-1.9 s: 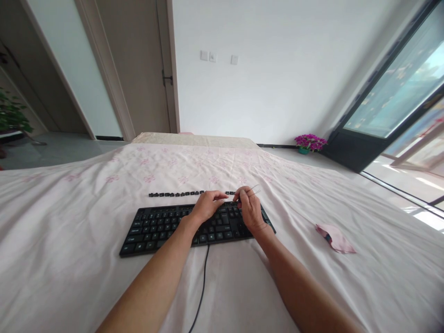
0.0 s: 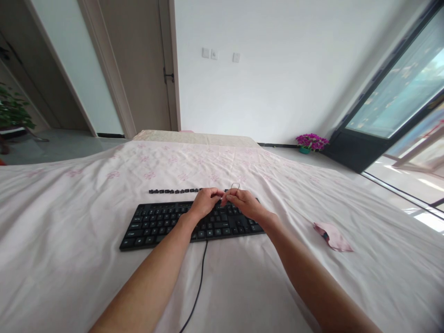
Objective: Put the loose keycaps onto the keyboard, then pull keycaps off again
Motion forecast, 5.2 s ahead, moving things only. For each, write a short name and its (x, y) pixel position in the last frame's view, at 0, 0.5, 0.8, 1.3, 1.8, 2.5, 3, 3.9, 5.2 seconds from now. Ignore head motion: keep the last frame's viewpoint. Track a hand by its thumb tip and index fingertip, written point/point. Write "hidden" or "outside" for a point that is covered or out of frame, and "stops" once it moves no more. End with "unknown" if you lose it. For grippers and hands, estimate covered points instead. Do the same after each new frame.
wire keycap puller: (232, 190) (237, 190) (243, 191) (245, 194) (244, 185) (239, 190) (238, 178) (242, 170) (243, 192)
black keycap: hidden hidden hidden (235, 204) (227, 194) (226, 194) (228, 184) stops
left hand: (221, 197)/(227, 195) (230, 205)/(229, 208) (232, 201)/(230, 209) (230, 208)/(230, 206) (228, 198)/(226, 193) (226, 200)/(226, 190) (224, 201)/(225, 199) (224, 200)/(226, 200) (228, 205)/(235, 203)
right hand: (229, 195)/(225, 203) (233, 189)/(229, 199) (237, 190)/(233, 202) (240, 192)/(232, 199) (242, 185)/(235, 188) (232, 194)/(229, 193) (231, 185)/(230, 184) (238, 166)/(233, 176) (233, 193)/(233, 205)

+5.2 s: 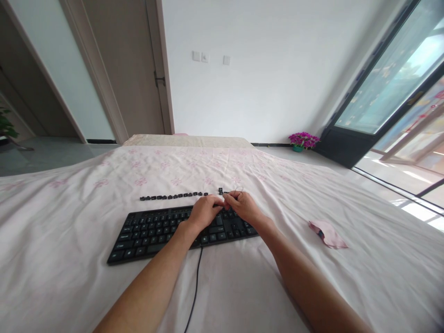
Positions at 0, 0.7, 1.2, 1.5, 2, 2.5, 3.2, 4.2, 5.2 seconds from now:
wire keycap puller: (236, 194) (238, 194) (244, 194) (249, 194) (249, 193) (238, 192) (240, 181) (236, 181) (240, 197)
black keycap: hidden hidden hidden (235, 207) (235, 206) (228, 198) (229, 187) (225, 189) (225, 189)
left hand: (221, 208)/(229, 206) (231, 209)/(232, 209) (233, 205)/(236, 208) (231, 211)/(236, 207) (230, 210)/(234, 202) (227, 204)/(224, 190) (216, 197)/(216, 191) (214, 196)/(216, 192) (224, 207)/(230, 206)
right hand: (225, 196)/(227, 208) (228, 191)/(230, 205) (237, 186)/(237, 203) (242, 187)/(239, 203) (243, 187)/(240, 203) (231, 195)/(231, 199) (233, 187)/(233, 188) (229, 180)/(230, 185) (236, 199)/(235, 202)

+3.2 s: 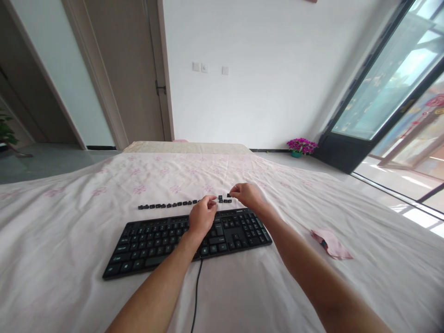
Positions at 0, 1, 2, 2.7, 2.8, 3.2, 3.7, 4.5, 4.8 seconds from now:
wire keycap puller: (240, 189) (236, 188) (241, 205) (239, 203) (238, 202) (238, 201) (244, 205) (258, 196) (247, 200)
left hand: (216, 205)/(216, 198) (214, 205)/(216, 199) (224, 215)/(230, 214) (225, 216)/(229, 215) (225, 216)/(230, 214) (225, 217)/(229, 215) (235, 219)/(236, 216) (234, 218)/(237, 214) (229, 219)/(234, 217)
right hand: (233, 194)/(233, 195) (229, 187)/(229, 192) (236, 207)/(235, 210) (231, 203)/(235, 211) (229, 204)/(233, 212) (228, 204)/(234, 214) (236, 200)/(240, 214) (252, 188)/(248, 205) (241, 194)/(234, 195)

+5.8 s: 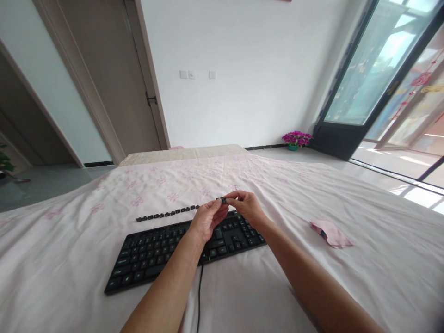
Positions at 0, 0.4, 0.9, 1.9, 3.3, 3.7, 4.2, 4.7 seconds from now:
wire keycap puller: (237, 193) (237, 193) (237, 193) (236, 189) (276, 217) (275, 221) stops
left hand: (221, 199)/(223, 202) (226, 200)/(225, 201) (224, 199)/(221, 199) (205, 202)/(206, 201) (121, 241)/(129, 233) (120, 240)/(126, 236) (120, 239)/(124, 240) (120, 239)/(125, 241)
right hand: (226, 200)/(225, 200) (228, 198)/(225, 199) (226, 200)/(224, 199) (229, 195)/(227, 195) (260, 213)/(260, 215) (263, 215)/(260, 213) stops

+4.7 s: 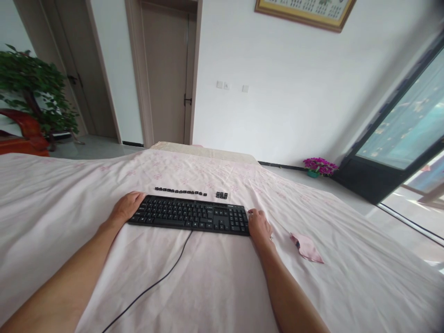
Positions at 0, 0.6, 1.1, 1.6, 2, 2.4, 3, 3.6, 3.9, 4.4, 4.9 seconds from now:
wire keycap puller: (262, 223) (261, 224) (260, 224) (257, 221) (252, 217) (233, 185) (218, 195) (217, 199) stops
left hand: (145, 195)/(145, 199) (145, 195)/(146, 197) (145, 196)/(147, 197) (145, 195)/(147, 196) (140, 193)/(141, 194) (194, 187)/(196, 188) (204, 198)/(208, 199) (205, 200)/(209, 201) stops
right hand: (253, 215)/(250, 213) (253, 214)/(250, 213) (252, 214)/(249, 212) (246, 210)/(244, 211) (243, 206)/(241, 209) (224, 185)/(223, 188) (212, 191)/(211, 201) (209, 197)/(211, 205) (211, 196)/(211, 203) (208, 196)/(209, 204) (208, 196)/(208, 205)

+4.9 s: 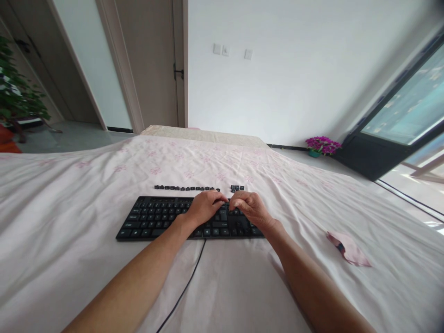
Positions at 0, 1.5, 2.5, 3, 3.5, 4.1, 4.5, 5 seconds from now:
wire keycap puller: (241, 202) (249, 198) (247, 187) (242, 192) (242, 191) (246, 176) stops
black keycap: hidden (235, 208) (229, 198) (229, 195) (230, 196) (235, 179) (232, 182) (233, 182)
left hand: (224, 202)/(228, 204) (233, 211)/(234, 207) (230, 202)/(230, 197) (230, 201)/(227, 194) (231, 201)/(229, 196) (229, 201)/(230, 201) stops
right hand: (234, 201)/(232, 211) (244, 192)/(237, 206) (243, 185)/(239, 194) (232, 197)/(231, 197) (234, 198)/(233, 198) (239, 180)/(239, 180) (235, 182)/(236, 182) (238, 172)/(237, 178)

